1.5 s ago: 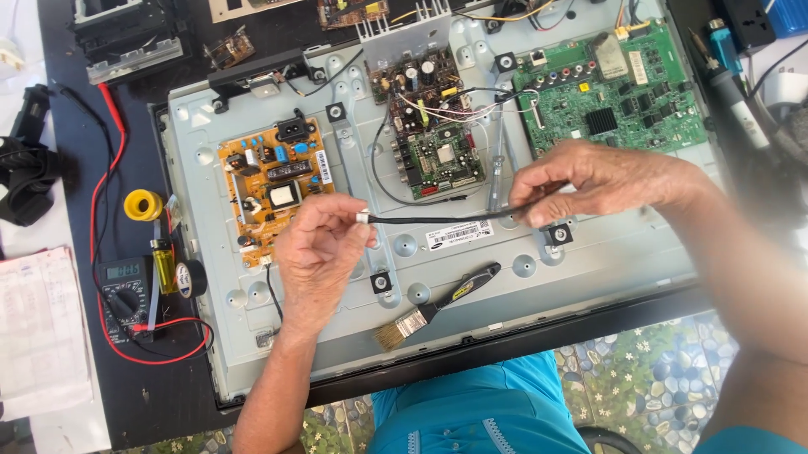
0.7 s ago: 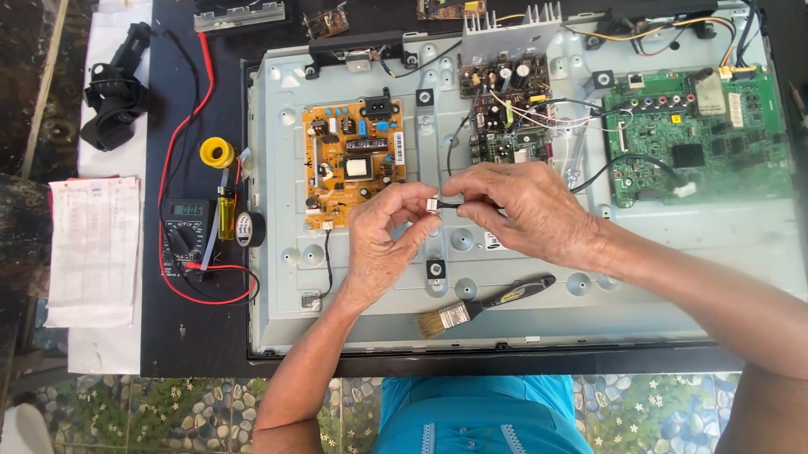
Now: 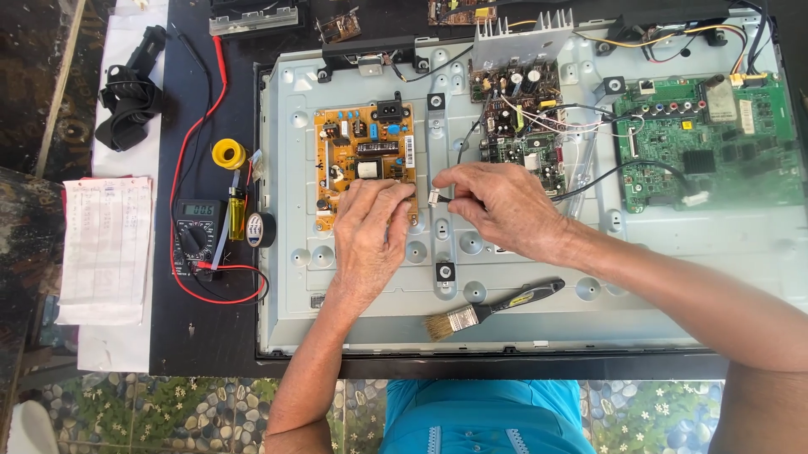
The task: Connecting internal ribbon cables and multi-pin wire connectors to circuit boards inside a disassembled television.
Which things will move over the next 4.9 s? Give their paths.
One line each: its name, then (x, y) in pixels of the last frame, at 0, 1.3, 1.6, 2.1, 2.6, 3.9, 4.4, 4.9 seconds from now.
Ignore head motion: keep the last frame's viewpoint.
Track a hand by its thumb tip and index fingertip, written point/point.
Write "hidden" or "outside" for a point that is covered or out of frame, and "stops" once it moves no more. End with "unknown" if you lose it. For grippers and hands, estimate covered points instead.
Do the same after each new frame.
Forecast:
right hand: (455, 199)/(435, 185) (436, 189)/(426, 179) (435, 191)/(429, 181) (436, 187)/(427, 182) (429, 193)/(425, 185) (423, 187)/(423, 187) stops

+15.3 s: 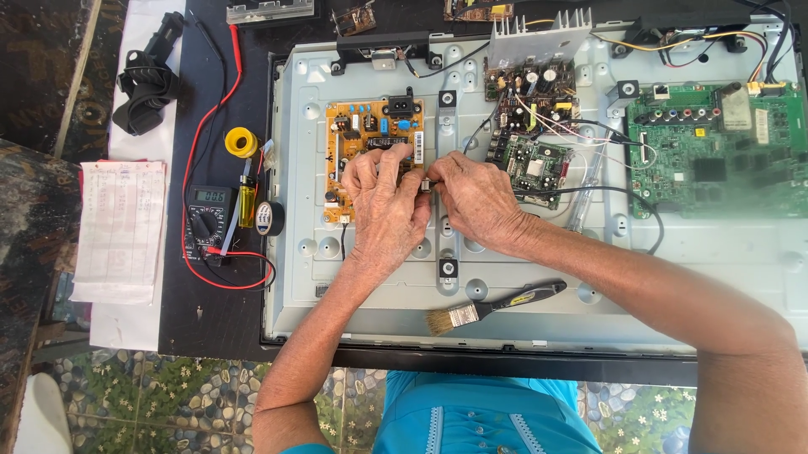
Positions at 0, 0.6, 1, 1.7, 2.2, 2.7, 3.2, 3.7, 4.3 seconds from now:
black cable with white connectors: (572, 189) (575, 200) (568, 202) (565, 211) (556, 222) (564, 221) (571, 218) (574, 230) (544, 219)
left hand: (422, 194)/(418, 180) (425, 194)/(420, 185) (432, 190)/(430, 180) (437, 191)/(440, 189) (406, 206)/(403, 229) (417, 210)/(409, 236) (432, 216)/(438, 199) (437, 218)/(446, 208) (431, 219)/(437, 213)
right hand: (436, 183)/(437, 181) (442, 191)/(443, 186) (440, 191)/(440, 184) (586, 221)/(570, 210) (670, 209)/(603, 224) (699, 202)/(676, 201) (707, 211)/(694, 208) (702, 223)/(689, 218) (511, 224)/(510, 208)

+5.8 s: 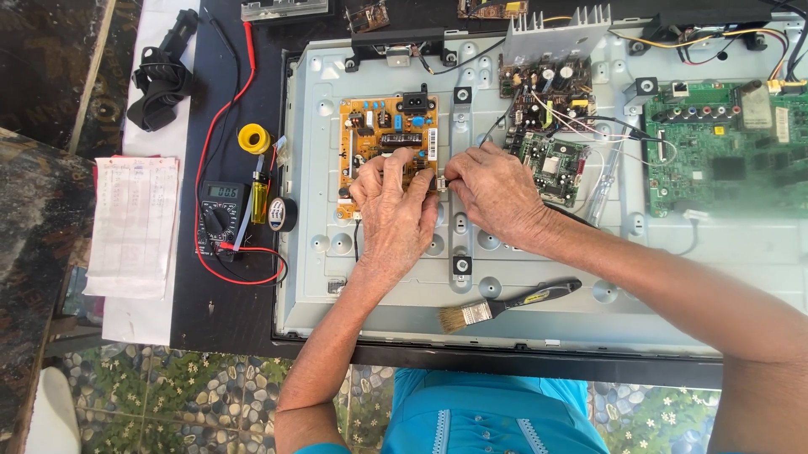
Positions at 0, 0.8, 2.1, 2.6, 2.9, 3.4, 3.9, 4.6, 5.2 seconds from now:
black cable with white connectors: (571, 216) (571, 220) (569, 219) (569, 221) (567, 219) (568, 221) (583, 220) (556, 223) (555, 223)
left hand: (430, 197)/(429, 177) (432, 193)/(430, 179) (426, 193)/(426, 180) (427, 190)/(429, 179) (428, 191)/(429, 180) (430, 192)/(431, 179) (453, 179)/(445, 171) (443, 187)/(445, 177) (541, 196)/(557, 192)
right hand: (452, 181)/(455, 181) (449, 179)/(451, 177) (447, 178)/(451, 179) (445, 180)/(452, 184) (443, 180)/(448, 181) (445, 184)/(450, 182) (675, 183)/(673, 172) (673, 225)/(683, 232) (674, 228)/(684, 231)

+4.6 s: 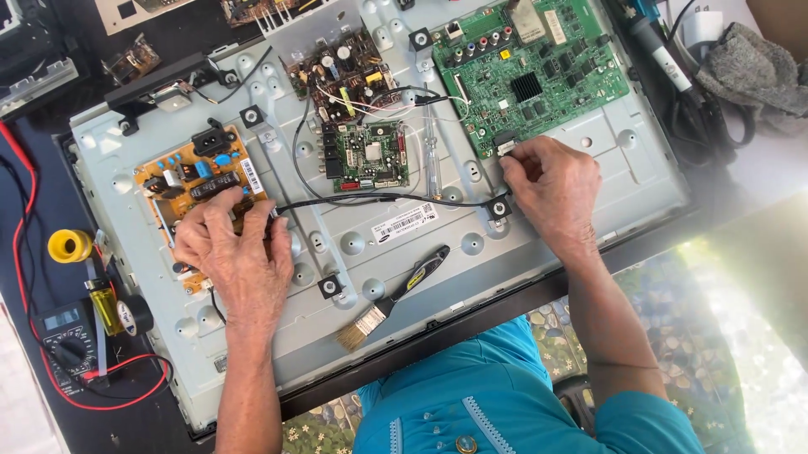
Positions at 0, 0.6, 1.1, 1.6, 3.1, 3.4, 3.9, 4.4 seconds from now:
black cable with white connectors: (412, 197) (412, 197) (396, 195) (393, 192) (391, 194) (392, 194) (397, 191) (400, 193)
left hand: (276, 217)/(270, 208) (363, 190)/(372, 182) (483, 167)/(498, 149) (488, 153)/(498, 133) (491, 153)/(497, 136) (496, 151)/(499, 137) (503, 151)/(504, 137) (497, 167)/(502, 159)
right hand: (505, 157)/(515, 159) (508, 158)/(516, 158) (507, 152)/(520, 155) (508, 154)/(519, 157) (507, 151)/(513, 155) (517, 145)/(514, 151) (513, 138)/(509, 126) (532, 147)/(507, 125)

